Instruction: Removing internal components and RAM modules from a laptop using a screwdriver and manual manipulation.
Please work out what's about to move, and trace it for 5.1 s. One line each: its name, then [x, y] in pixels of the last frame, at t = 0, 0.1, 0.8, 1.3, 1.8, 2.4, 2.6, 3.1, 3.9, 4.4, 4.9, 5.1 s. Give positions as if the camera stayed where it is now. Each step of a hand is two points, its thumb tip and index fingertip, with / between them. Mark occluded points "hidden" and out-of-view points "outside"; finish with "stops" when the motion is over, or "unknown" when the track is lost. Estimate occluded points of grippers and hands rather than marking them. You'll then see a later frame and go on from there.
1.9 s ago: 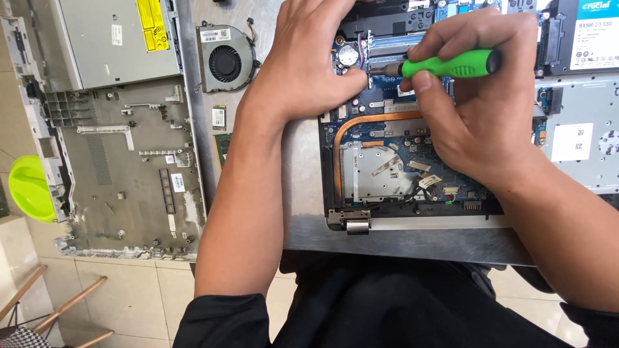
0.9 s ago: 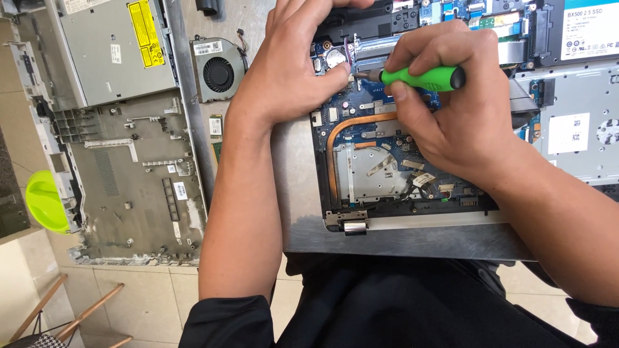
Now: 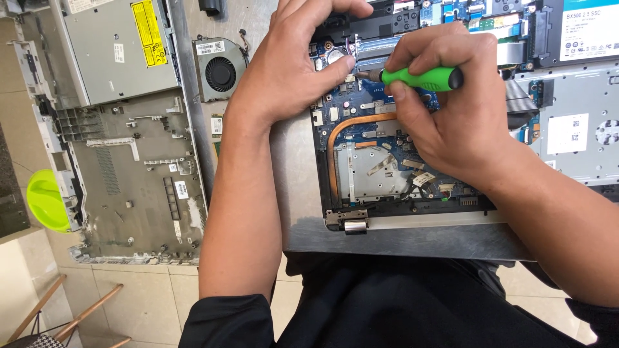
green-handled screwdriver: [414, 77] [420, 74] [400, 89] [413, 79] [416, 77] [406, 87] [416, 77] [408, 80] [420, 74] [414, 77] [408, 84] [416, 77]
left hand: [345, 61]/[362, 15] [346, 62]/[359, 14] [345, 61]/[360, 14] [347, 60]/[361, 17] [333, 71]/[365, 17] [338, 66]/[362, 23] stops
right hand: [397, 78]/[428, 66] [400, 74]/[432, 63] [386, 92]/[409, 81] [397, 80]/[425, 70] [399, 79]/[428, 66] [392, 87]/[417, 78] [400, 77]/[428, 67] [392, 83]/[420, 70] [405, 73]/[433, 61] [398, 79]/[426, 68] [392, 86]/[419, 76] [402, 76]/[428, 67]

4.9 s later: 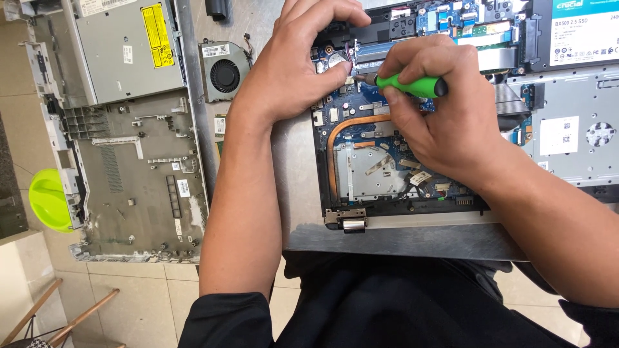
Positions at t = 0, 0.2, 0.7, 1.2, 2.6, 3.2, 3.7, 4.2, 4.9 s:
green-handled screwdriver: [404, 84] [412, 77] [405, 80] [402, 85] [408, 83] [407, 79] [417, 77] [410, 80] [417, 72]
right hand: [389, 86]/[414, 76] [399, 76]/[423, 67] [392, 82]/[417, 71] [387, 86]/[412, 76] [394, 83]/[420, 75] [393, 82]/[419, 71] [401, 78]/[429, 66] [394, 82]/[421, 71] [402, 71]/[429, 62]

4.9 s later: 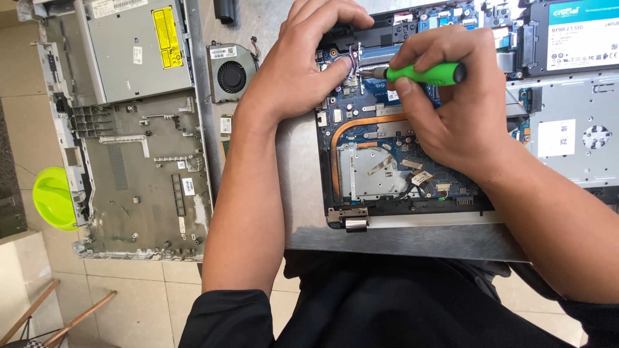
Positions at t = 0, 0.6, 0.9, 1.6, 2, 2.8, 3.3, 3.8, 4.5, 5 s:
green-handled screwdriver: [418, 73] [425, 58] [421, 57] [422, 62] [422, 59] hidden hidden hidden [490, 44] outside
right hand: [403, 73]/[429, 64] [408, 62]/[440, 42] [405, 62]/[435, 43] [407, 66]/[436, 49] [407, 64]/[440, 42] unknown

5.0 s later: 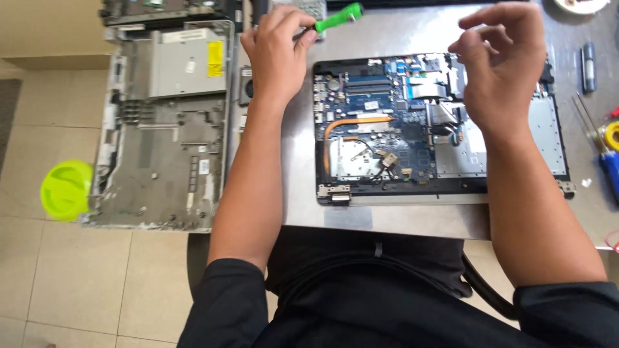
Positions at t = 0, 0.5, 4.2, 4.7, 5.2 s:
green-handled screwdriver: [331, 21] [319, 52] hidden hidden hidden
blue-handled screwdriver: [607, 159] hidden [366, 89] [362, 92] [359, 94]
left hand: [314, 35]/[316, 29] [309, 55]/[306, 46] [355, 125]/[361, 119] [352, 125]/[356, 117] [351, 126]/[355, 118]
right hand: [464, 33]/[478, 24] outside [371, 95]/[376, 89] unknown

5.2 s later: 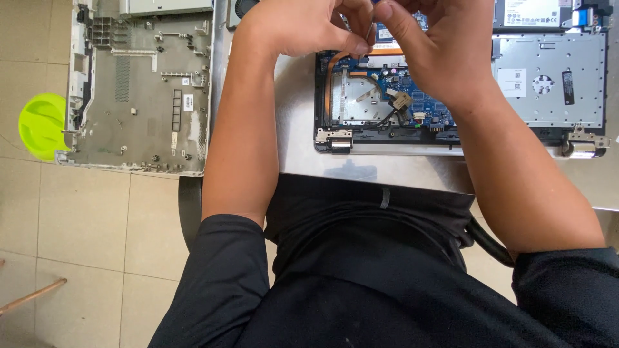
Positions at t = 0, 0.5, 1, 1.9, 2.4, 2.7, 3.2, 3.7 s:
blue-handled screwdriver: [374, 10] outside outside outside outside outside outside outside
left hand: [361, 55]/[366, 44] [358, 50]/[354, 47] [371, 46]/[383, 35] [370, 38]/[374, 38] [378, 43]/[362, 41] [369, 41]/[374, 37] [373, 48]/[357, 43] [371, 52]/[368, 46]
right hand: [381, 5]/outside outside unknown

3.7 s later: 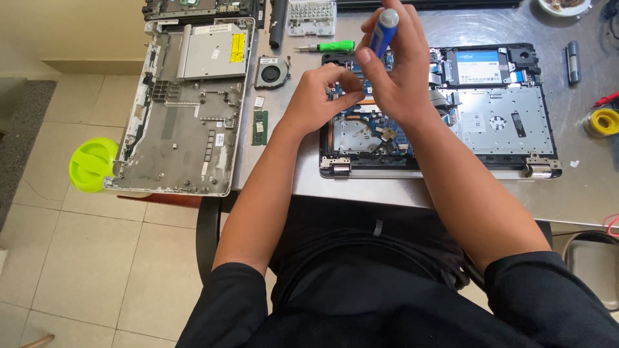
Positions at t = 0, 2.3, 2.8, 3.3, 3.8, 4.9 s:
blue-handled screwdriver: [379, 43] [400, 38] [413, 34] [427, 21] [444, 6] [445, 19]
left hand: [363, 95]/[360, 91] [297, 83]/[293, 87] [309, 105]/[306, 106] [293, 87]/[289, 88] outside [309, 13]/[304, 18]
right hand: [362, 49]/[371, 10] [438, 16]/[430, 12] [444, 10]/[457, 7] unknown

